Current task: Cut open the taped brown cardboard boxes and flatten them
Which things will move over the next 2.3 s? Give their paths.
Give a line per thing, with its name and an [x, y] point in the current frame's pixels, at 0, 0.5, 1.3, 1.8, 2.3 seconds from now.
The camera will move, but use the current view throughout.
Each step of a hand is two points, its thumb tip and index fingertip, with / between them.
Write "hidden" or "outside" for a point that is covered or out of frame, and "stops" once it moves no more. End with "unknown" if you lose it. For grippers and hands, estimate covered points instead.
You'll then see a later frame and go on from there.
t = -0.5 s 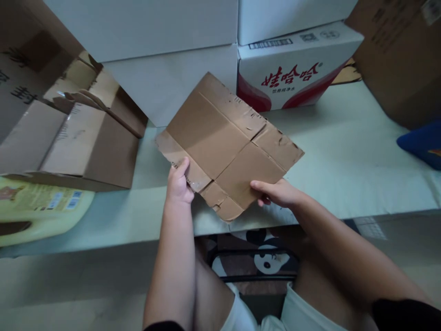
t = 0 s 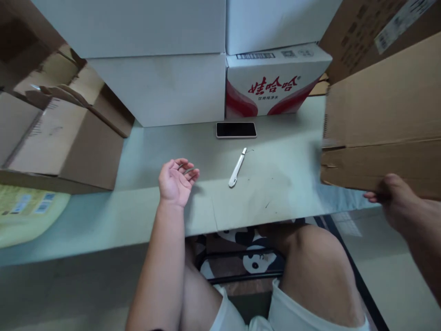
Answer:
flattened brown cardboard box: [259, 113] [325, 56] hidden hidden hidden
taped brown cardboard box: [59, 147] [59, 147] [59, 147] [51, 152] [147, 174]
left hand: [174, 159]/[183, 163] [168, 155]/[177, 161] [101, 176]/[117, 182] unknown

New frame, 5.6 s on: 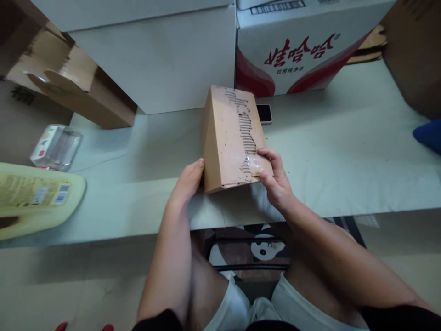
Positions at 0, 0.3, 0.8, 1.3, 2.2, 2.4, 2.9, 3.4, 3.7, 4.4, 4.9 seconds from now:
white utility knife: [248, 148] [248, 148] [248, 148] [250, 160] [271, 207] [263, 202] [267, 192] [280, 183] [282, 180] [305, 182] [293, 176]
taped brown cardboard box: [231, 138] [208, 161] [202, 172] [203, 171] [202, 160] [203, 160] [203, 158] [202, 157] [205, 158] stops
left hand: [204, 158]/[206, 168] [138, 165]/[129, 146] [162, 164]/[151, 154] [160, 161]/[152, 153] [157, 156]/[152, 151] [160, 157]/[152, 151] [161, 157]/[153, 150] [163, 157]/[154, 151] [164, 156]/[156, 150] [169, 157]/[159, 148] [169, 158]/[159, 148]
right hand: [260, 174]/[256, 154] [247, 190]/[241, 156] [253, 169]/[249, 156] [257, 170]/[254, 163] [266, 224]/[268, 227] [263, 216]/[254, 213] [261, 197]/[257, 191] [269, 182]/[263, 179] [275, 177]/[267, 176] [292, 171]/[283, 177] [299, 173]/[282, 167]

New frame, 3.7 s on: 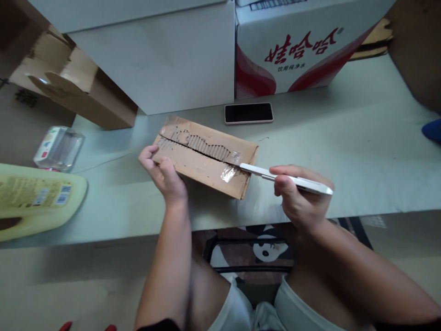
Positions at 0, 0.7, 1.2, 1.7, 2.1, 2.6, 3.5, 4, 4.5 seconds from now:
white utility knife: [284, 179] [311, 182] [299, 175] [304, 170] [310, 181] [282, 161] [287, 154] stops
taped brown cardboard box: [205, 157] [209, 159] [208, 160] [210, 160] [210, 163] [209, 164] [203, 167] [226, 158] [220, 152]
left hand: [163, 156]/[155, 150] [168, 157]/[159, 148] [168, 158]/[159, 148] [167, 158]/[159, 148] [169, 158]/[160, 147] [168, 156]/[160, 147] [159, 160]/[168, 163] [161, 153]/[177, 149] [172, 155]/[174, 152]
right hand: [276, 177]/[269, 175] [294, 170]/[285, 177] [302, 172]/[284, 166] [312, 173]/[290, 165] [307, 185]/[286, 175] [271, 171]/[266, 167] [253, 179]/[243, 166] [258, 179]/[256, 172] [256, 186]/[255, 182]

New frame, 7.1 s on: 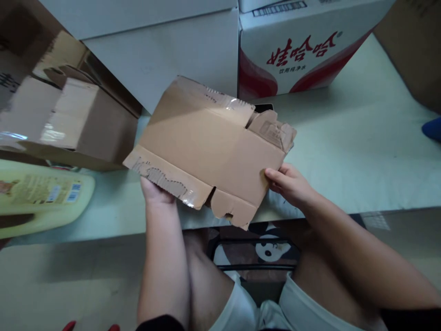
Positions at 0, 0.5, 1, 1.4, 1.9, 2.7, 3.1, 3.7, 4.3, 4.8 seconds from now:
taped brown cardboard box: [207, 150] [215, 160] outside [372, 57] stops
taped brown cardboard box: [74, 124] [74, 124] [74, 124] [74, 124] [74, 124] [68, 129] [138, 164] [211, 172] [218, 161] [220, 166]
left hand: [134, 151]/[155, 142] [138, 154]/[151, 148] [130, 157]/[147, 146] [128, 153]/[151, 144] [104, 164]/[127, 158] [73, 197]/[89, 195] [73, 197]/[85, 191] [114, 151]/[145, 151] [153, 153]/[165, 158] [164, 151]/[163, 143]
right hand: [264, 167]/[268, 173] [260, 180]/[264, 185] [437, 188]/[437, 206] [392, 82]/[415, 75] [310, 122]/[311, 117] [64, 168]/[65, 173] [156, 198]/[155, 213] [261, 188]/[260, 191] [256, 179]/[273, 145] [259, 180]/[244, 169]

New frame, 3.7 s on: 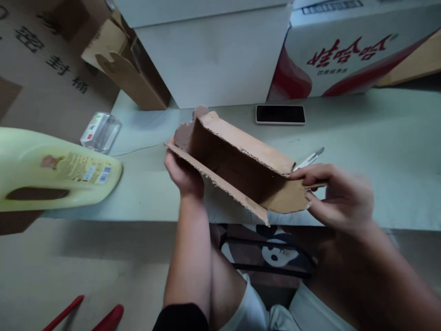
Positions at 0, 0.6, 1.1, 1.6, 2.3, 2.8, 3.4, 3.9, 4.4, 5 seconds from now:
taped brown cardboard box: [238, 167] [244, 158] [245, 163] [241, 166] [244, 179] [228, 187] [277, 166] [280, 174] [277, 173] [276, 173]
left hand: [162, 135]/[186, 139] [194, 141]/[201, 148] [201, 141]/[201, 133] [199, 153]/[207, 144] [209, 194]/[211, 176] [187, 209]/[186, 195] [273, 205]/[272, 215] [327, 243]/[332, 215] [328, 249]/[323, 210] [325, 256]/[307, 224]
right hand: [301, 187]/[304, 189] [295, 178]/[324, 144] [298, 179]/[282, 166] [299, 180]/[283, 169] [326, 176]/[312, 150] [326, 173]/[292, 179] [373, 201]/[335, 158] [337, 169]/[309, 159] [320, 176]/[314, 168] [316, 178]/[307, 160]

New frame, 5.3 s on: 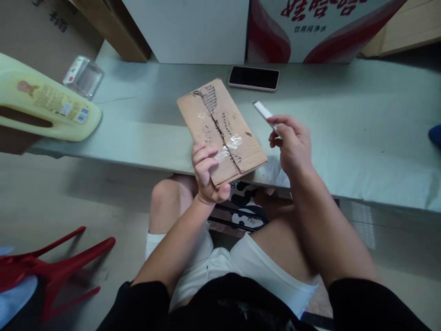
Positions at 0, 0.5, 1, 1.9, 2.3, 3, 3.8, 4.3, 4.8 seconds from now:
white utility knife: [269, 118] [308, 170] [274, 182] [266, 186] [282, 184] [319, 181] [258, 145] [255, 133] [255, 133]
taped brown cardboard box: [221, 131] [226, 126] [230, 128] [231, 128] [230, 128] [233, 129] [204, 117] [217, 113] [213, 113]
left hand: [228, 187]/[216, 162] [248, 175]/[241, 159] [250, 180]/[242, 160] [250, 182]/[242, 161] [250, 179]/[243, 161] [250, 180]/[241, 161] [170, 156]/[151, 146] [206, 158]/[185, 130] [183, 142]/[179, 144]
right hand: [275, 126]/[264, 121] [317, 170]/[299, 164] [263, 182]/[259, 187] [250, 176]/[253, 186] unknown

